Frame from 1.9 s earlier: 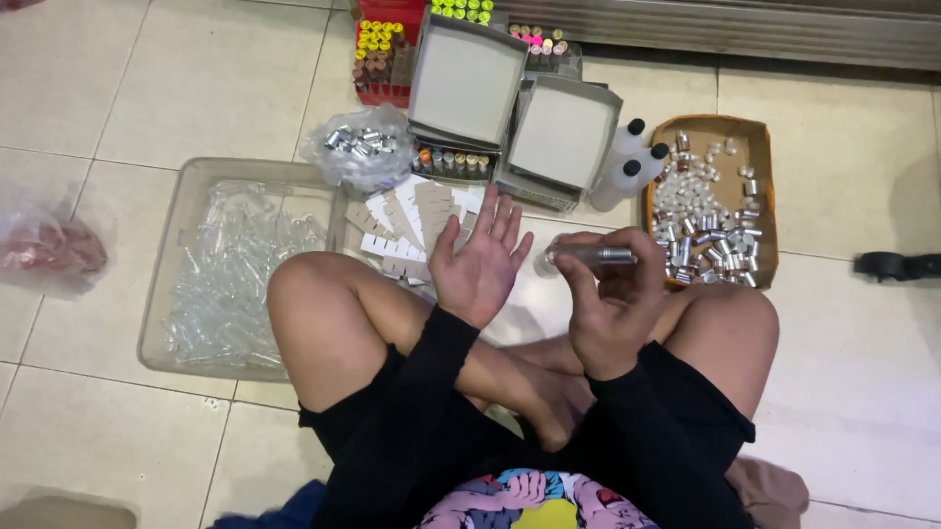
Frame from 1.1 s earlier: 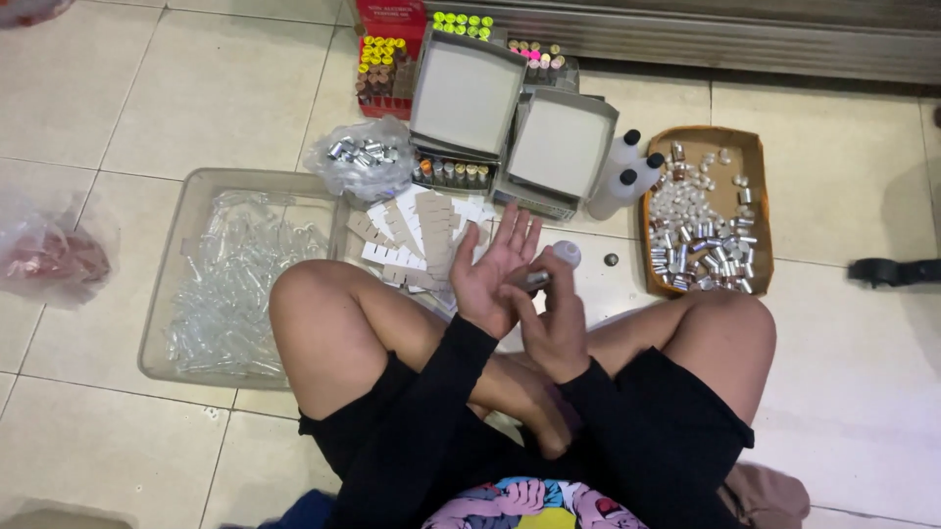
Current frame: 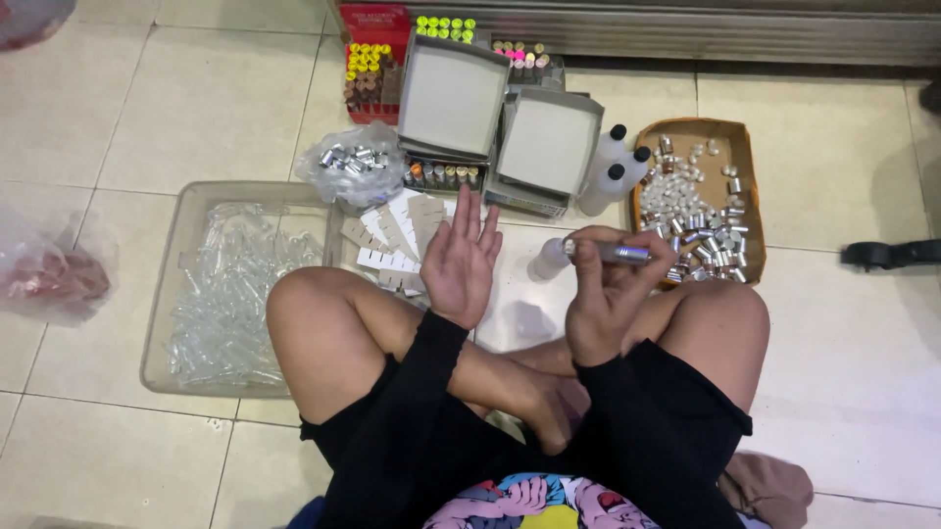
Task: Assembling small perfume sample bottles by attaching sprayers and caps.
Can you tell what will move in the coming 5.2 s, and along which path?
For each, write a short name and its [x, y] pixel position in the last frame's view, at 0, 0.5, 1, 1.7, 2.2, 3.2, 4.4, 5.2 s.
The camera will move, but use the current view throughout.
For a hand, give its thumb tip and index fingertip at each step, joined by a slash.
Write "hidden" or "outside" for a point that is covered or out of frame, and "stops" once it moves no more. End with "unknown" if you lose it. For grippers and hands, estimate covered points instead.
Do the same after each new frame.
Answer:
glass vial with silver cap: [609, 253] [556, 258] [620, 238] [535, 279] [595, 240] [664, 218] [615, 219] [605, 218]
left hand: [444, 222]/[460, 186] [465, 216]/[490, 180] [461, 207]/[477, 172] [494, 215]/[498, 171] [450, 213]/[449, 176] [451, 221]/[469, 237] [491, 267]/[491, 268] [472, 264]/[472, 270]
right hand: [588, 242]/[628, 238] [526, 260]/[555, 244] [592, 228]/[627, 225] [513, 276]/[540, 270] [577, 234]/[606, 225] [643, 235]/[673, 193] [617, 229]/[622, 213] [570, 298]/[583, 268]

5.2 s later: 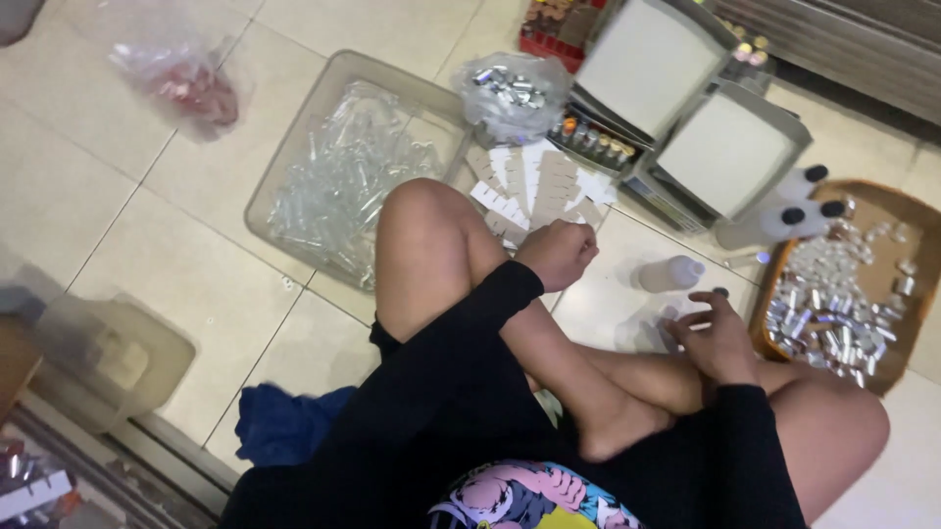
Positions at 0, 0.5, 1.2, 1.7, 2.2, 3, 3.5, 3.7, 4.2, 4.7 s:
uncapped white plastic bottle: [669, 275] [669, 275] [637, 265] [626, 262] [626, 262] [729, 280] [816, 280] [830, 278] [841, 278] [842, 272]
clear glass vial: hidden hidden hidden hidden [368, 208] [619, 219] [719, 259] [727, 249] [746, 257] [742, 259]
left hand: [593, 248]/[588, 254] [369, 163]/[377, 152] [389, 214]/[389, 202] [397, 218]/[386, 198] [383, 208]/[374, 202] [613, 214]/[637, 209] [740, 258]/[741, 239] [755, 253]/[779, 236] [765, 276]/[802, 228] [771, 279]/[809, 229]
right hand: [669, 324]/[695, 300] [642, 301]/[680, 285] [621, 270]/[644, 262] [609, 268]/[637, 265] [608, 266]/[633, 260] [702, 280]/[738, 251] [767, 295]/[846, 228] [777, 292]/[858, 217] [802, 299]/[862, 221] [821, 307]/[867, 216]

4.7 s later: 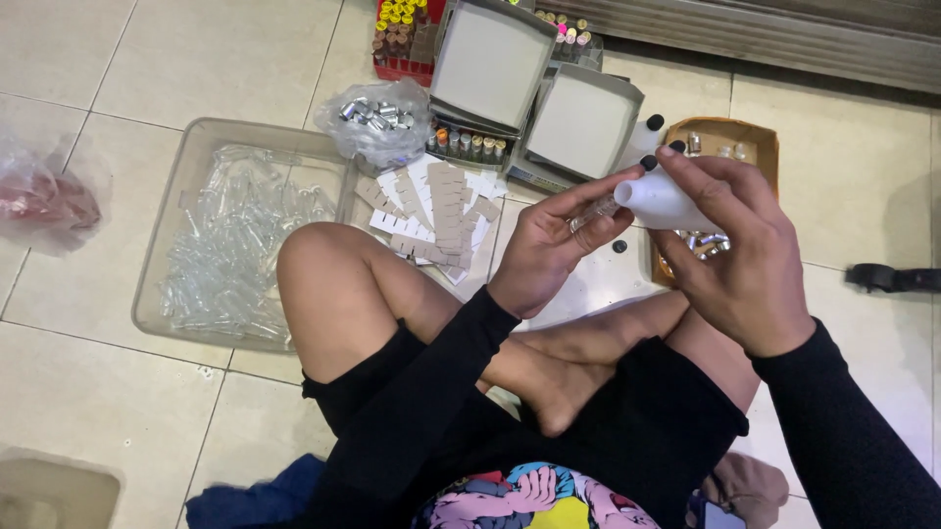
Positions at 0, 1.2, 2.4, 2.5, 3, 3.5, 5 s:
left hand: [620, 224]/[635, 174] [612, 222]/[632, 178] [620, 230]/[635, 178] [620, 231]/[637, 178] [624, 232]/[639, 178] [627, 231]/[643, 177] [605, 226]/[615, 200]
right hand: [667, 235]/[667, 151] [674, 223]/[663, 147] [680, 224]/[663, 153] [683, 221]/[666, 151] [689, 226]/[672, 151] [690, 222]/[674, 152] [658, 236]/[686, 149]

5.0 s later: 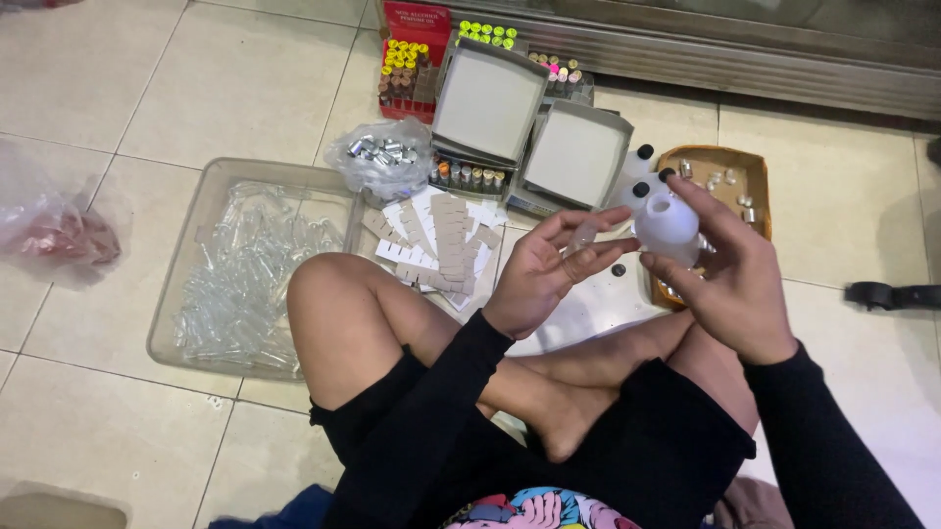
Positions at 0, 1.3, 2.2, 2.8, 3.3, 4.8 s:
uncapped white plastic bottle: [668, 229] [573, 277] stops
clear glass vial: [578, 241] [528, 264] [529, 264] [532, 257] [536, 262] [543, 274]
small white plastic vial insert: hidden hidden [704, 227] [551, 242] [550, 253] [560, 278]
left hand: [595, 253]/[604, 229] [538, 272]/[542, 253] [542, 275]/[544, 256] [530, 264]/[540, 251] [532, 261]/[545, 257] [552, 282]/[557, 267]
right hand: [647, 261]/[668, 180] [616, 301]/[615, 276] [706, 231]/[706, 223] [560, 247]/[556, 236] [558, 254]/[560, 256] [566, 278]/[565, 272]

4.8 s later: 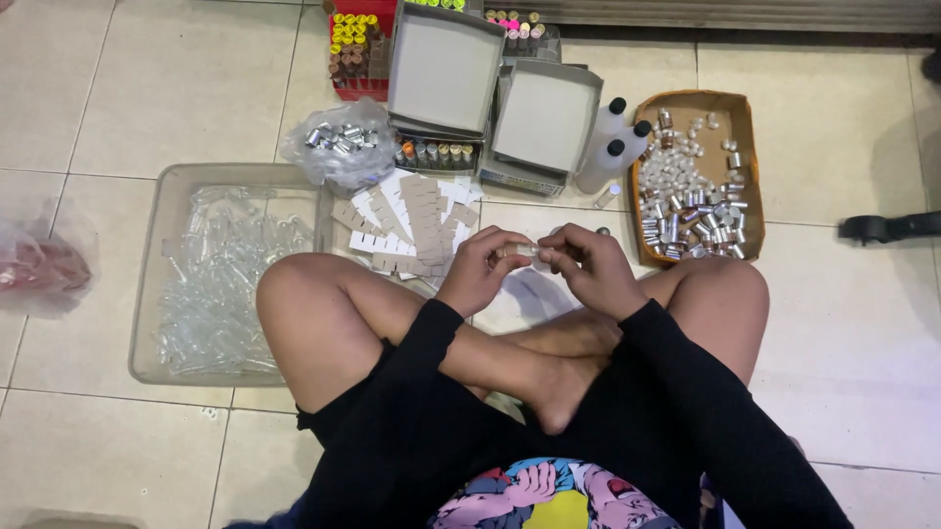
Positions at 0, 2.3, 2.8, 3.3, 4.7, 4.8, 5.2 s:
clear glass vial: [519, 251] [483, 220] [480, 219] [518, 250] [488, 202] [484, 213] [488, 223]
small white plastic vial insert: [537, 253] [490, 211] [484, 208] [515, 237] [490, 187] [486, 200] [493, 211]
dark grey cloth: hidden hidden hidden [711, 412] [468, 255] [461, 253] [475, 284]
left hand: [530, 258]/[533, 242] [489, 225]/[489, 208] [482, 224]/[490, 211] [508, 259]/[540, 249] [473, 238]/[477, 209] [476, 243]/[477, 237] [445, 229]/[476, 222]

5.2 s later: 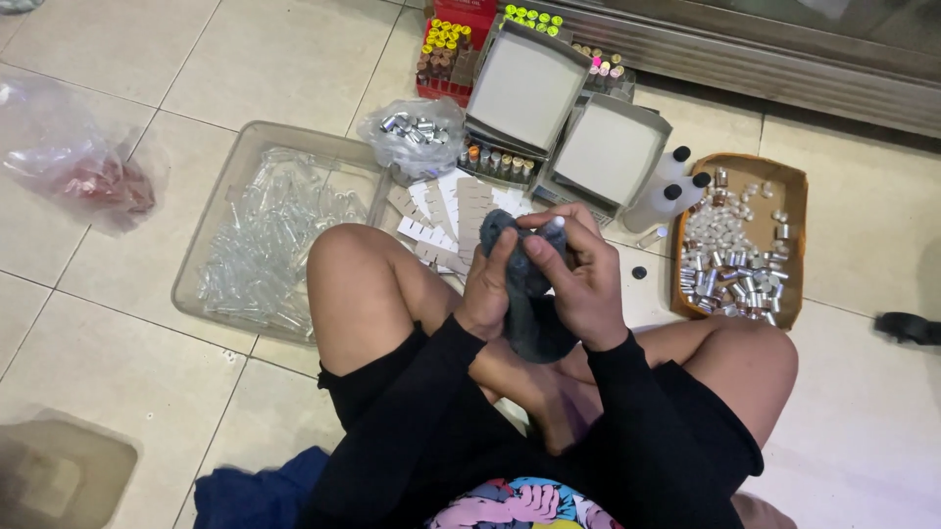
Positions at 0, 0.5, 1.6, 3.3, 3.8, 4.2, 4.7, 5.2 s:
clear glass vial: [551, 232] [544, 240] [497, 213] [541, 229] [540, 235] [544, 225] [357, 149] [393, 151]
small white plastic vial insert: [559, 222] [546, 230] [497, 202] [547, 222] [543, 222] [550, 217] [355, 138] [403, 141]
dark grey cloth: [526, 287] [533, 295] [642, 336] hidden hidden hidden hidden hidden
left hand: [507, 230]/[536, 230] [518, 227]/[556, 249] [514, 220]/[522, 204] [550, 230]/[551, 230] [539, 232]/[551, 234] [537, 221]/[556, 230] [356, 149]/[366, 139] [363, 144]/[395, 146]
right hand: [526, 237]/[520, 215] [540, 237]/[538, 229] [677, 334]/[681, 330] [919, 363]/[910, 361] [709, 252]/[706, 244] [676, 226]/[675, 222] [466, 136]/[457, 128] [426, 147]/[418, 136]

